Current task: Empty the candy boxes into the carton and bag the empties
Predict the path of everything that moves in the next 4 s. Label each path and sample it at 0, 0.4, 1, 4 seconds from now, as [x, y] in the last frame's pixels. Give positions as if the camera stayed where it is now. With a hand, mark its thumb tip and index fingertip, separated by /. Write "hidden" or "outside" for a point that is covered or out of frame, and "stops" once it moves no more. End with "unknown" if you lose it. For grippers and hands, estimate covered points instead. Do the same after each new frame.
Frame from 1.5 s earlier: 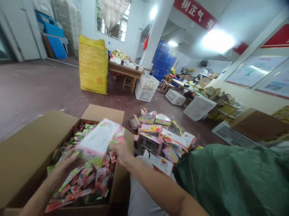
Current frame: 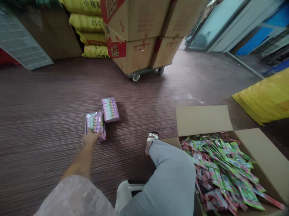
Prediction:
purple passion fruit candy box: [95, 125] [121, 142] [212, 202] [256, 161]

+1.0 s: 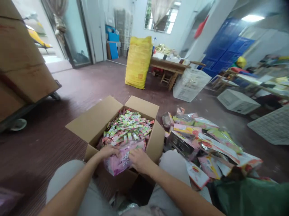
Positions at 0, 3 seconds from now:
purple passion fruit candy box: [124, 158] [124, 116]
left hand: [121, 153]/[123, 152] [114, 112]/[118, 115]
right hand: [130, 164]/[129, 158] [138, 117]/[137, 117]

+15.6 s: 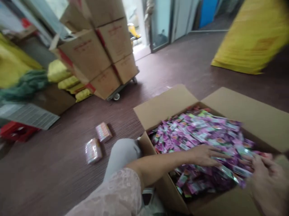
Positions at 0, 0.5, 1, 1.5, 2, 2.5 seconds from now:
pink and yellow grapefruit candy box: [93, 151] [93, 151] [93, 151] [93, 151] [94, 150] [103, 149]
pink and yellow grapefruit candy box: [103, 132] [103, 132] [103, 129] [115, 140] [124, 147] [124, 147]
left hand: [223, 165]/[228, 157] [106, 125]/[106, 128] [109, 129]/[100, 133] [119, 147]/[110, 144] [101, 149]/[91, 149] [102, 149]/[102, 148]
right hand: [252, 153]/[241, 153] [149, 142]/[152, 140] [149, 141]/[154, 145] [155, 149]/[157, 145] [152, 144]/[159, 143] [150, 142]/[155, 141]

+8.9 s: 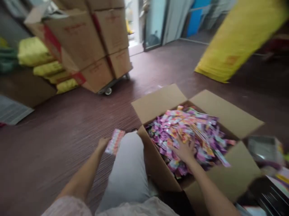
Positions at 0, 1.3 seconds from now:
pink and yellow grapefruit candy box: [115, 142] [113, 115]
left hand: [111, 138]/[109, 139] [112, 115]/[108, 108]
right hand: [169, 146]/[179, 136] [162, 148]/[164, 139]

